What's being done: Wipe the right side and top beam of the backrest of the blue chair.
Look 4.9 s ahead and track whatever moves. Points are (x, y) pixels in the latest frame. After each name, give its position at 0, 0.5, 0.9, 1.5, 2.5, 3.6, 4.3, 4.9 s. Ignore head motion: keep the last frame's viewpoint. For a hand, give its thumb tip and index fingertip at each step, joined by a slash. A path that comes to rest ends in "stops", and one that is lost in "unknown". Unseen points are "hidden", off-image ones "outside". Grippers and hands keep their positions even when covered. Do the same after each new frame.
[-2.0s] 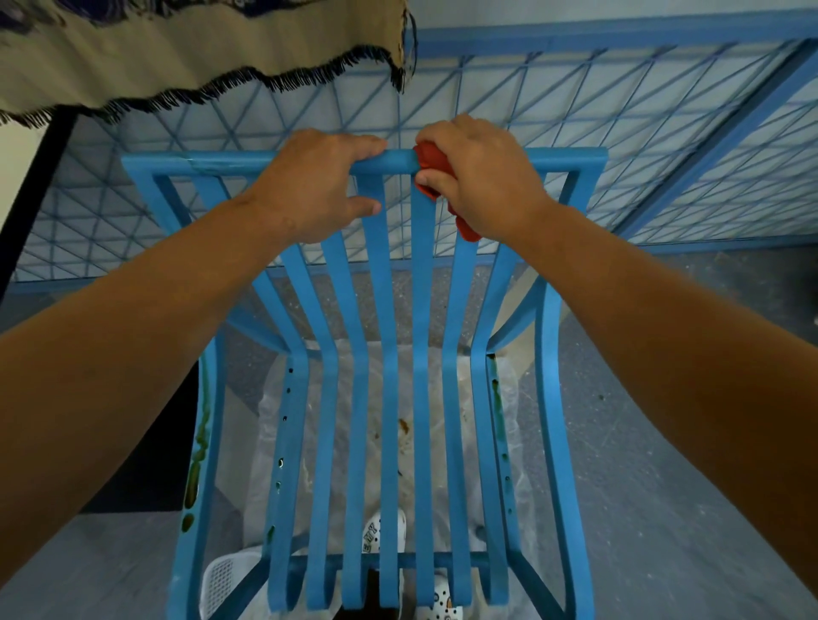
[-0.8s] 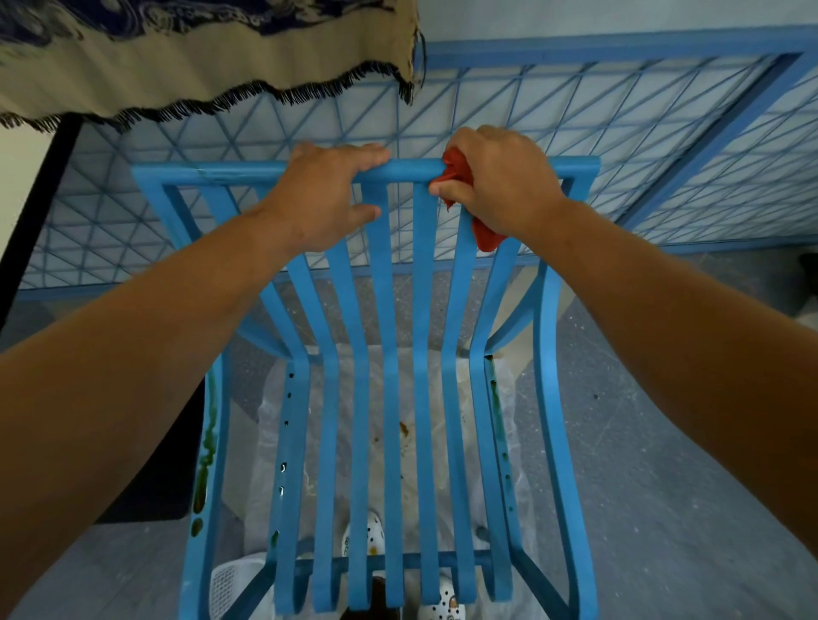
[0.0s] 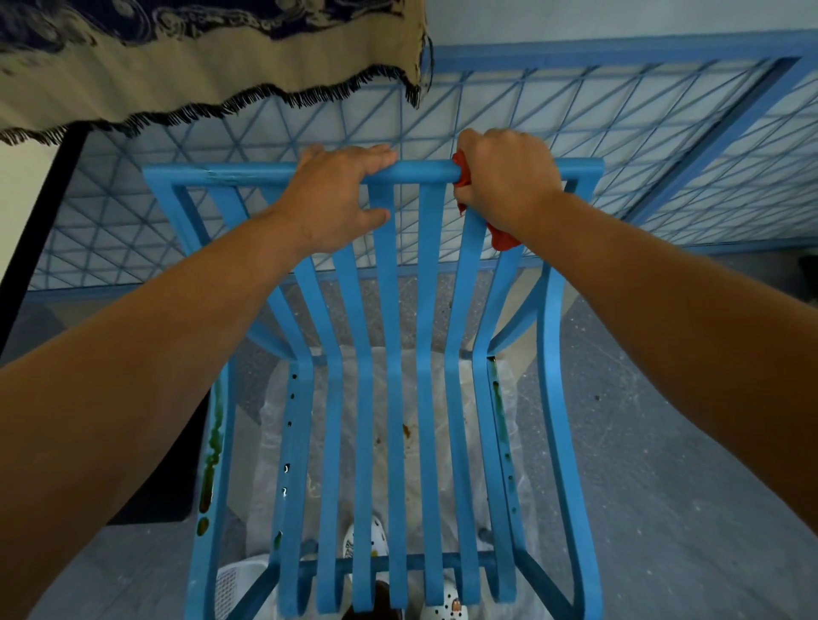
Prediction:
red cloth: (481, 205) (467, 205) (427, 204) (342, 201) (361, 203) (329, 249) (319, 255) (317, 256)
left hand: (387, 210)/(389, 146) (338, 216)/(331, 146) (267, 208)/(246, 139) (246, 216)/(232, 153) (229, 221)/(234, 169) stops
right hand: (463, 175)/(476, 155) (425, 180)/(447, 156) (384, 192)/(407, 161) (312, 183)/(316, 149) (331, 188)/(330, 163) (308, 204)/(318, 199) (315, 187)/(328, 230) (313, 187)/(324, 229)

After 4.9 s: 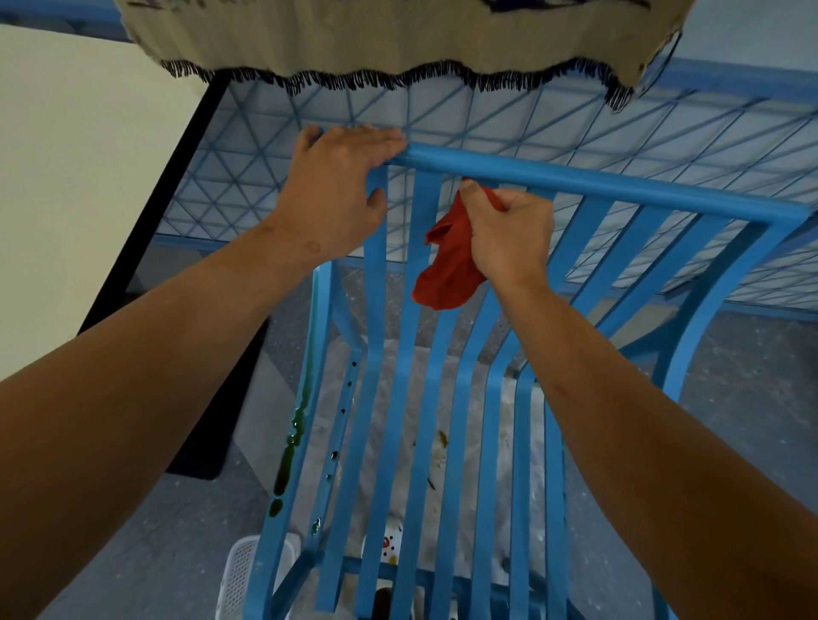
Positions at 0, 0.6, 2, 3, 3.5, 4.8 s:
red cloth: (455, 253) (477, 194) (405, 191) (397, 183) (415, 187) (315, 179)
left hand: (376, 196)/(397, 145) (336, 190)/(327, 117) (324, 226)/(302, 131) (309, 238)/(314, 157) (306, 248)/(308, 162) (299, 318)/(305, 267)
right hand: (473, 180)/(469, 226) (444, 185)/(456, 151) (377, 173)/(389, 140) (373, 163)/(380, 137) (391, 175)/(406, 148) (305, 160)/(304, 121)

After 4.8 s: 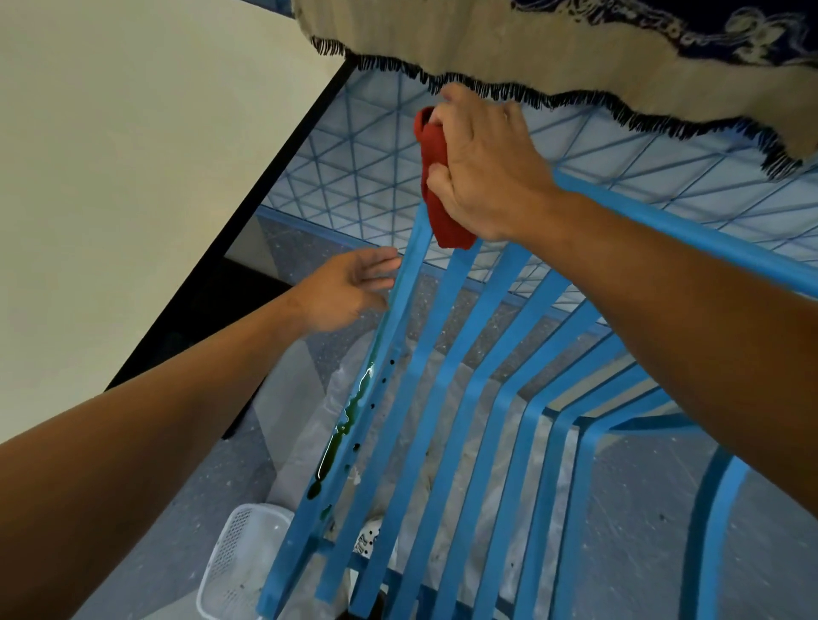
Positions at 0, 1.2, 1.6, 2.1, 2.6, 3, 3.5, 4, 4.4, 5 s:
red cloth: (437, 182) (431, 245) (413, 279) (451, 242) (421, 315) (436, 255) (435, 284) (417, 336) (426, 267) (423, 336)
left hand: (378, 311)/(391, 262) (384, 335)/(386, 286) (371, 355)/(377, 310) (375, 345)/(379, 303) (361, 339)/(379, 319) (381, 337)/(383, 316) (384, 376)/(377, 332) (373, 392)/(371, 349) (371, 400)/(367, 358) (355, 437)/(352, 390)
right hand: (436, 162)/(441, 122) (425, 219)/(426, 213) (398, 295)/(405, 250) (418, 183)/(430, 188) (394, 280)/(407, 273) (418, 213)/(431, 201) (410, 252)/(419, 237) (387, 306)/(398, 296) (407, 227)/(420, 215) (385, 316)/(392, 305)

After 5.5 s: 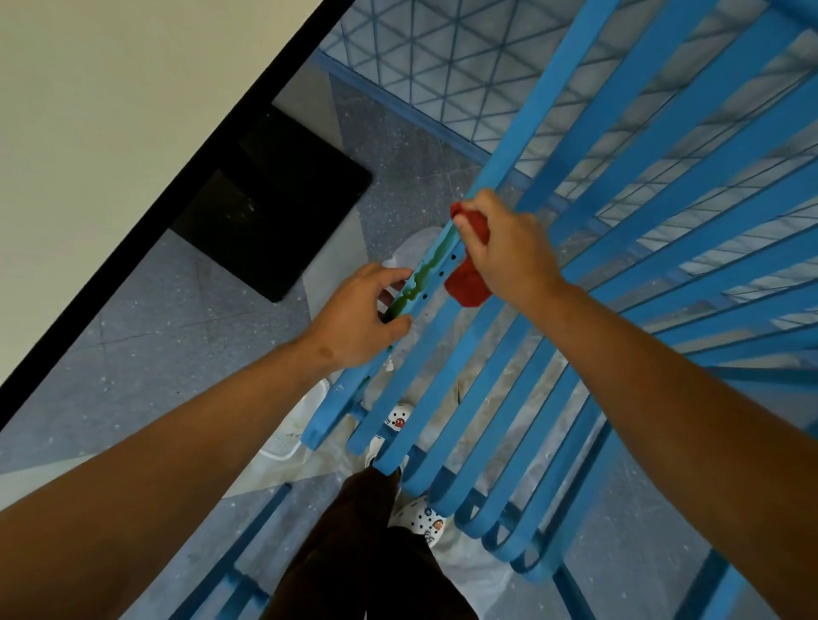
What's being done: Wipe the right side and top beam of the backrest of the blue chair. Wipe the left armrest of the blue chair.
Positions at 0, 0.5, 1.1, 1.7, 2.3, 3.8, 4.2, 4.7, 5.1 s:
red cloth: (469, 256) (508, 208) (484, 243) (443, 320) (408, 340) (454, 296) (472, 209) (417, 299) (401, 324)
left hand: (408, 315)/(410, 268) (402, 327)/(400, 287) (401, 326)/(399, 285) (380, 358)/(378, 319) (363, 383)/(363, 339) (373, 372)/(376, 335) (361, 363)/(375, 339) (356, 412)/(371, 359) (343, 432)/(352, 369)
right hand: (459, 216)/(468, 213) (482, 171)/(488, 165) (456, 215)/(461, 205) (413, 286)/(418, 278) (390, 307)/(402, 302) (467, 269)/(439, 251) (461, 217)/(474, 185) (396, 294)/(401, 267) (383, 319)/(382, 293)

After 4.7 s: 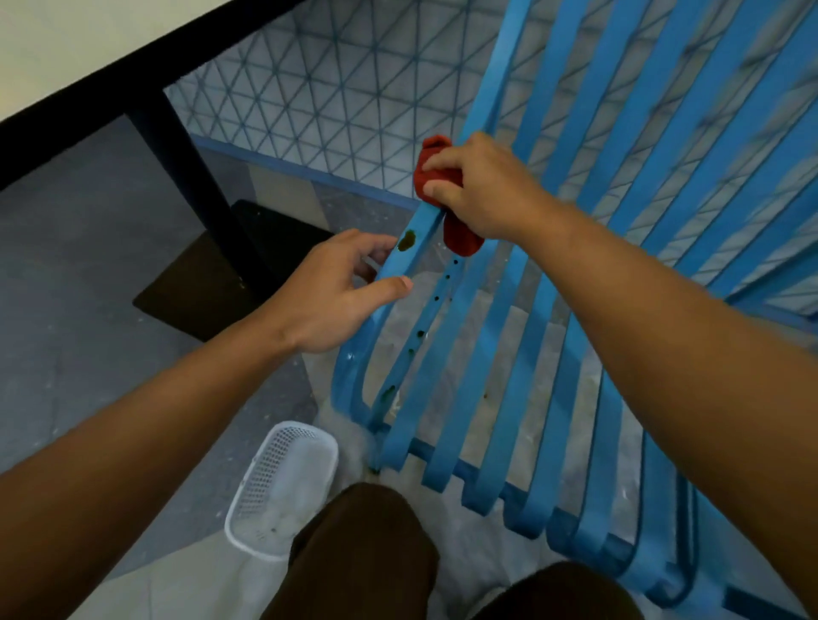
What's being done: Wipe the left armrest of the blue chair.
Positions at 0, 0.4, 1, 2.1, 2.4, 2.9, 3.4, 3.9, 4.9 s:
red cloth: (445, 194) (434, 219) (409, 259) (411, 257) (391, 285) (354, 337) (343, 370) (355, 344) (345, 418)
left hand: (408, 276)/(411, 243) (394, 323)/(391, 261) (370, 357)/(378, 290) (343, 406)/(354, 330) (340, 416)/(353, 336) (318, 424)/(340, 371) (308, 432)/(334, 383) (318, 432)/(338, 367) (311, 413)/(325, 399)
right hand: (424, 182)/(423, 166) (415, 208)/(408, 192) (389, 250)/(383, 231) (381, 246)/(397, 196) (378, 279)/(379, 251) (338, 343)/(337, 298) (335, 390)/(336, 348) (342, 358)/(347, 312) (330, 445)/(361, 402)

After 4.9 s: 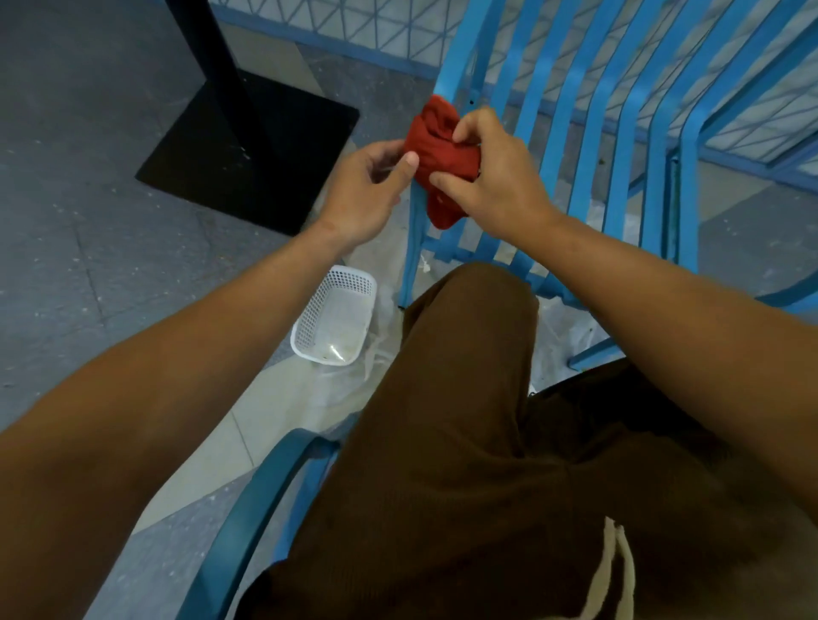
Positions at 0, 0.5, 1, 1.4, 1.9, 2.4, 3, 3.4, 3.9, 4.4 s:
red cloth: (441, 159) (390, 143) (409, 186) (406, 209) (417, 161) (408, 192) (401, 247) (402, 233) (399, 272) (405, 249)
left hand: (413, 157)/(421, 150) (384, 113)/(391, 110) (416, 177)/(405, 175) (416, 197)/(405, 194) (427, 141)/(411, 148) (419, 186)/(406, 176) (413, 241)/(404, 236) (417, 232)/(409, 221) (409, 262)/(402, 259) (414, 239)/(402, 235)
right hand: (433, 177)/(453, 144) (450, 36)/(454, 9) (429, 82)/(441, 38) (426, 82)/(439, 36) (431, 86)/(440, 38) (424, 117)/(456, 99) (418, 198)/(425, 193) (416, 207)/(420, 197) (419, 207)/(423, 204) (418, 206)/(421, 204)

